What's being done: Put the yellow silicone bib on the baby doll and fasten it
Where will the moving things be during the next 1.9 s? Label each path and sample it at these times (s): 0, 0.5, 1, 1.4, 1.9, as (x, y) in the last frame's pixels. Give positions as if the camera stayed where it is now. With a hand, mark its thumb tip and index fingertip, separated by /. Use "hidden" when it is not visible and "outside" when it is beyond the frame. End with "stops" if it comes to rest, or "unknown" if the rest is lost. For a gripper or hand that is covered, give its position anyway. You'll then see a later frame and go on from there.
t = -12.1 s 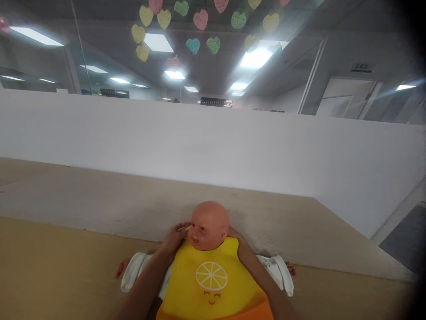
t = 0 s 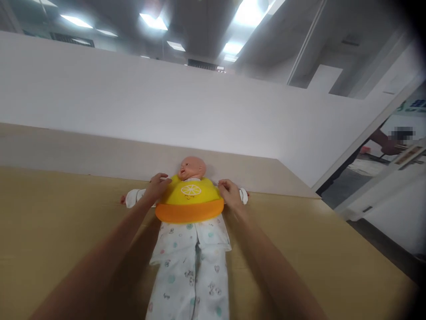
left hand: (171, 180)/(168, 178) (176, 167)/(182, 174) (185, 164)/(189, 173) (189, 164)/(191, 171) (178, 169)/(177, 175)
right hand: (220, 186)/(218, 184) (203, 175)/(198, 172) (207, 172)/(204, 171) (210, 173)/(207, 172) (210, 175)/(206, 175)

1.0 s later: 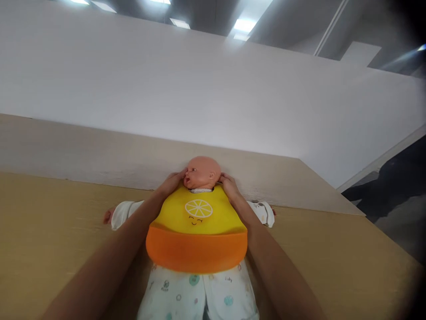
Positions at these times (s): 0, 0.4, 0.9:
left hand: (190, 168)/(195, 178) (195, 168)/(198, 175) (180, 174)/(180, 180)

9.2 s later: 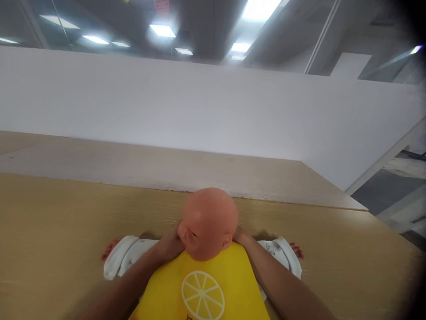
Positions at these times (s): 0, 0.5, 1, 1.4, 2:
yellow silicone bib with orange pocket: (202, 304) (202, 304) (199, 294) (198, 292) (198, 290)
baby doll in white pajamas: (208, 226) (207, 222) (203, 215) stops
left hand: (200, 239)/(207, 232) (192, 234)/(200, 225) (191, 226)/(195, 217) (190, 226)/(195, 219) (186, 226)/(194, 219)

